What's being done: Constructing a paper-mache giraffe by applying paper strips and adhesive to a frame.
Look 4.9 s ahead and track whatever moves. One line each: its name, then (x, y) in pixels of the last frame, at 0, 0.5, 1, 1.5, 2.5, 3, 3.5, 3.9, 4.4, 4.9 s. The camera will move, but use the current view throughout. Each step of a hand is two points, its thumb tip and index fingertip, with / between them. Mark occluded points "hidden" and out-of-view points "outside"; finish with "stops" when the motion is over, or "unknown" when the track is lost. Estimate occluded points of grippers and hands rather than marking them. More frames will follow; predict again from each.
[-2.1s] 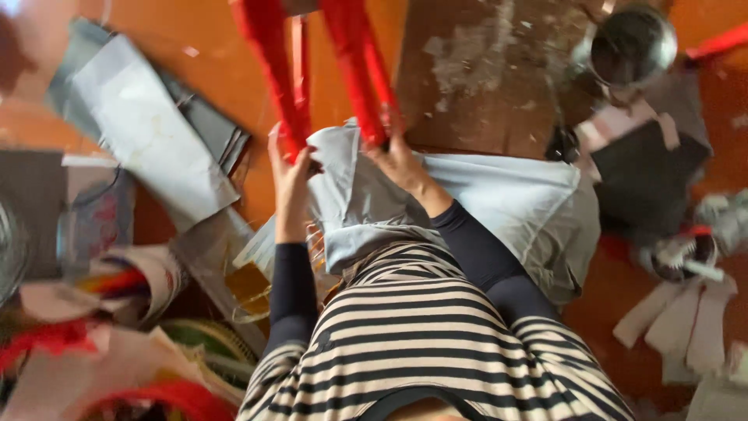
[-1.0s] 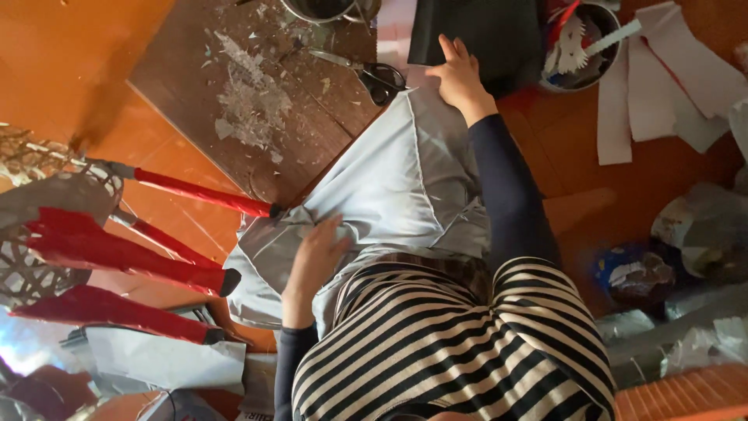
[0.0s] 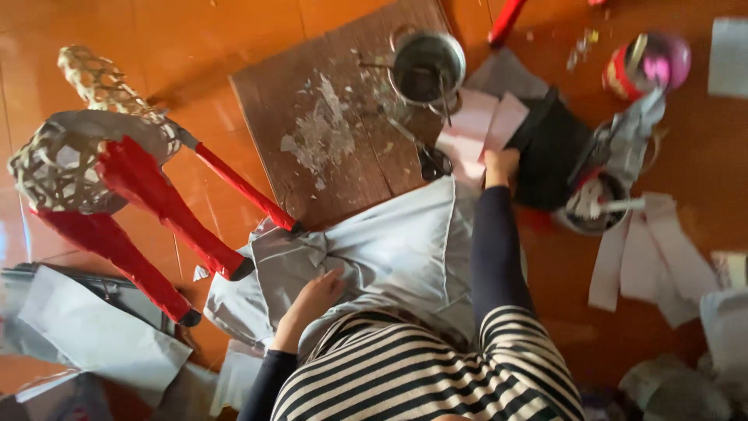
bunch of pale pink paper strips: (491, 131) (509, 126) (365, 195) (325, 175) (297, 160) stops
thin glue brush: (444, 99) (444, 99) (444, 99) (442, 53) (361, 121) (303, 162) (335, 230) (361, 231) (304, 161) (326, 160)
left hand: (342, 282)/(341, 267) (341, 258)/(338, 242) (342, 221)/(341, 201) (340, 208)/(335, 199) (337, 204)/(341, 194) (349, 212)/(352, 202) (339, 200)/(348, 197) (345, 203)/(349, 204) (341, 206)/(353, 200) (346, 208)/(356, 202)
right hand: (487, 148)/(497, 152) (512, 127)/(525, 115) (366, 193)/(359, 193) (445, 79)/(447, 66) (398, 141)/(390, 142) (345, 174)/(332, 165) (370, 246)/(359, 235) (392, 247)/(385, 234) (340, 177)/(330, 166) (359, 168)/(348, 161)

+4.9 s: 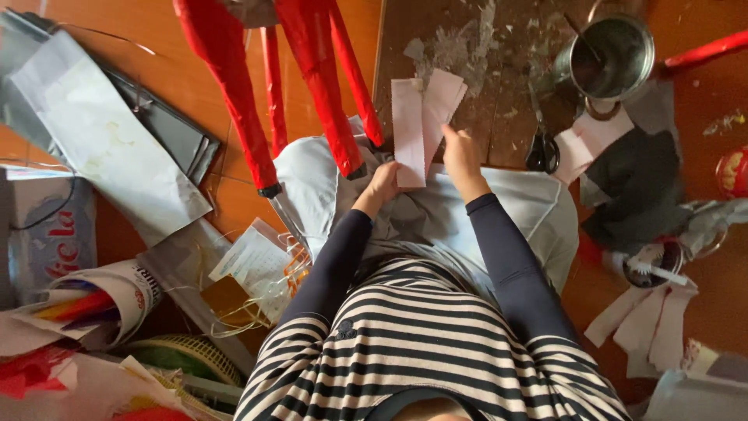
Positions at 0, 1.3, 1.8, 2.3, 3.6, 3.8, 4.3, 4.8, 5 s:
woven giraffe frame with red legs: (257, 23) (257, 23) (257, 23) (257, 23) outside outside outside outside outside
red paper strip with pale back: (408, 132) (382, 163) (206, 95) outside outside outside outside outside outside
left hand: (401, 162)/(413, 161) (386, 152)/(378, 139) (155, 82)/(161, 76) (128, 8)/(150, 12) outside outside outside (162, 27)/(174, 10) (233, 72)/(213, 52)
right hand: (451, 135)/(444, 121) (408, 142)/(408, 121) (344, 18)/(328, 25) outside outside outside outside outside (327, 51)/(320, 31)

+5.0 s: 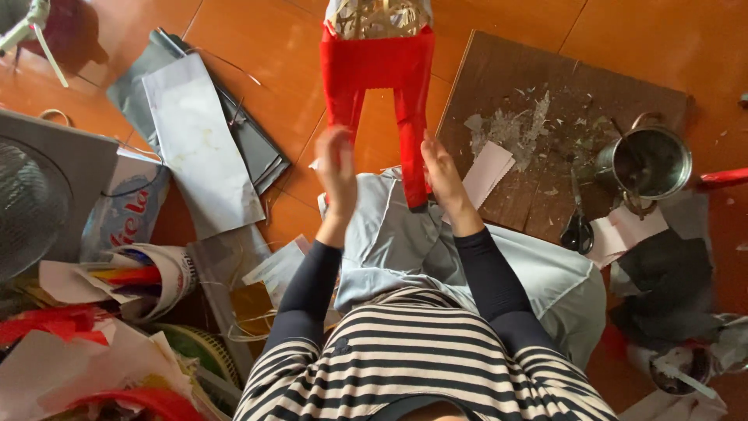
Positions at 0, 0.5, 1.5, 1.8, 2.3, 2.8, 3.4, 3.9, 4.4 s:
woven giraffe frame with red legs: (378, 41) (383, 44) (377, 46) (385, 45) (383, 48) (383, 45) (382, 48) (380, 54) (373, 65)
red paper strip with pale back: (378, 63) (383, 63) (381, 64) (389, 63) (384, 68) (386, 64) (386, 67) (384, 71) (377, 83)
left hand: (350, 140)/(341, 124) (408, 171)/(408, 150) (405, 172)/(405, 153) (408, 174)/(408, 154) (412, 177)/(410, 157) (410, 175)/(409, 154) (407, 176)/(406, 157) (405, 156)/(391, 130) (399, 129)/(395, 119)
right hand: (427, 139)/(421, 124) (436, 74)/(420, 72) (436, 69)/(434, 70) (444, 64)/(446, 62) (433, 59)/(435, 57) (440, 67)/(433, 56) (433, 73)/(438, 69) (433, 77)/(437, 69) (429, 89)/(436, 75)

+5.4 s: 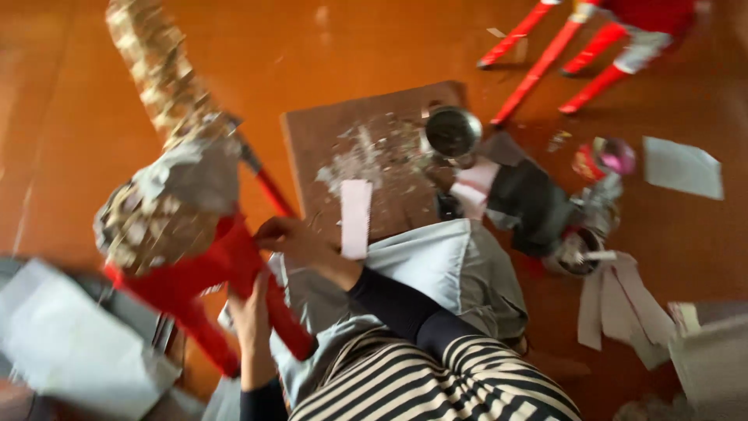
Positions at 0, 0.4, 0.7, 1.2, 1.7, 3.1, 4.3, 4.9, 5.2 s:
woven giraffe frame with red legs: (187, 228) (200, 235) (193, 243) (173, 252) (171, 249) (186, 240) (175, 244) stops
red paper strip with pale back: (193, 269) (213, 276) (216, 271) (210, 265) (204, 267) (217, 259) (202, 263) (211, 263) (208, 263)
left hand: (261, 275)/(251, 267) (267, 280)/(255, 271) (263, 278)/(254, 269) (261, 270)/(255, 264) (268, 266)/(256, 261) (276, 263)/(251, 258) (284, 265)/(267, 257) (284, 265)/(262, 253) (281, 264)/(262, 252)
right hand: (260, 245)/(259, 240) (265, 254)/(260, 252) (269, 254)/(269, 247) (277, 246)/(277, 241) (278, 249)/(279, 246) (264, 222)/(267, 203) (257, 231)/(252, 221) (259, 212)/(256, 217) (254, 210)/(251, 212)

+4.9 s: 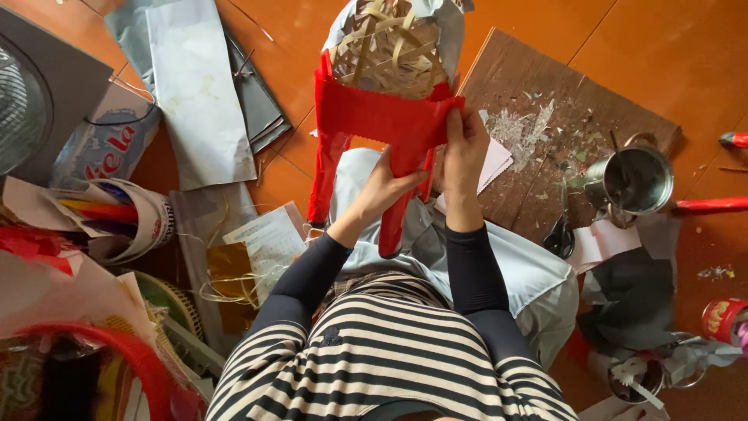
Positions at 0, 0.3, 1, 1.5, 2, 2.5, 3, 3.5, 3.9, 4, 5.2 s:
woven giraffe frame with red legs: (388, 82) (386, 82) (394, 64) (401, 64) (380, 65) (591, 148) (554, 129) (502, 130) stops
bunch of pale pink paper strips: (492, 164) (492, 164) (492, 164) (492, 164) (492, 164) (492, 164) (492, 164) (470, 217) (469, 223) (495, 217) (495, 217)
red paper strip with pale back: (388, 117) (385, 114) (385, 84) (391, 71) stops
left hand: (424, 173)/(413, 143) (425, 171)/(416, 143) (414, 135)/(408, 113) (363, 162)/(374, 154) (309, 172)/(325, 162) (321, 168)/(332, 162) (302, 163)/(330, 157) (409, 229)/(421, 228) (437, 222)/(442, 229) (444, 239)/(447, 246) (439, 237)/(446, 233)
right hand: (455, 111)/(445, 112) (453, 105)/(445, 104) (452, 95)/(440, 77) (403, 179)/(419, 143) (382, 184)/(404, 141) (420, 157)/(413, 136) (414, 184)/(421, 154) (450, 242)/(461, 228) (440, 245)/(439, 242) (433, 255)/(437, 250) (554, 273)/(546, 266)

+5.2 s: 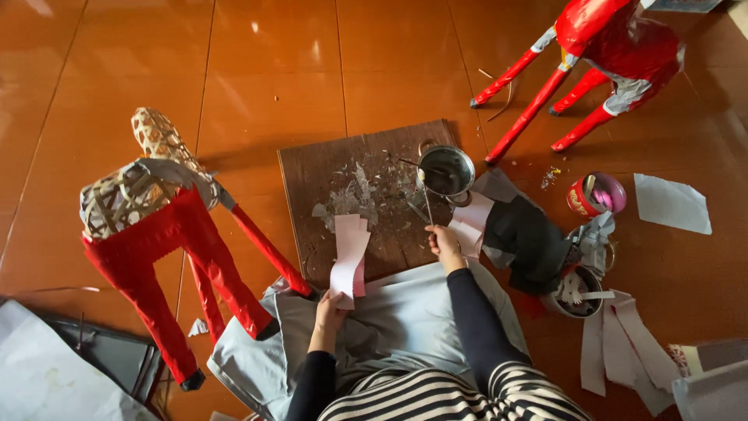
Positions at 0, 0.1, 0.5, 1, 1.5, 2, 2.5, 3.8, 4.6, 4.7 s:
thin glue brush: (428, 206) (410, 206) (370, 240) (354, 245) (384, 300) (393, 283) (346, 238) (423, 163) hidden hidden
left hand: (340, 285)/(342, 277) (344, 284)/(345, 276) (342, 282)/(352, 276) (360, 298)/(365, 293) (353, 289)/(363, 282) (350, 286)/(361, 279) (353, 286)/(362, 280) (341, 274)/(349, 264) (335, 267)/(345, 261) (340, 275)/(331, 258)
right hand: (432, 227)/(424, 228) (419, 233)/(411, 233) (396, 265)/(393, 257) (380, 268)/(371, 258) (408, 322)/(401, 311) (418, 303)/(411, 292) (369, 258)/(357, 246) (438, 167)/(425, 168) (376, 253)/(367, 251) (375, 249)/(370, 246)

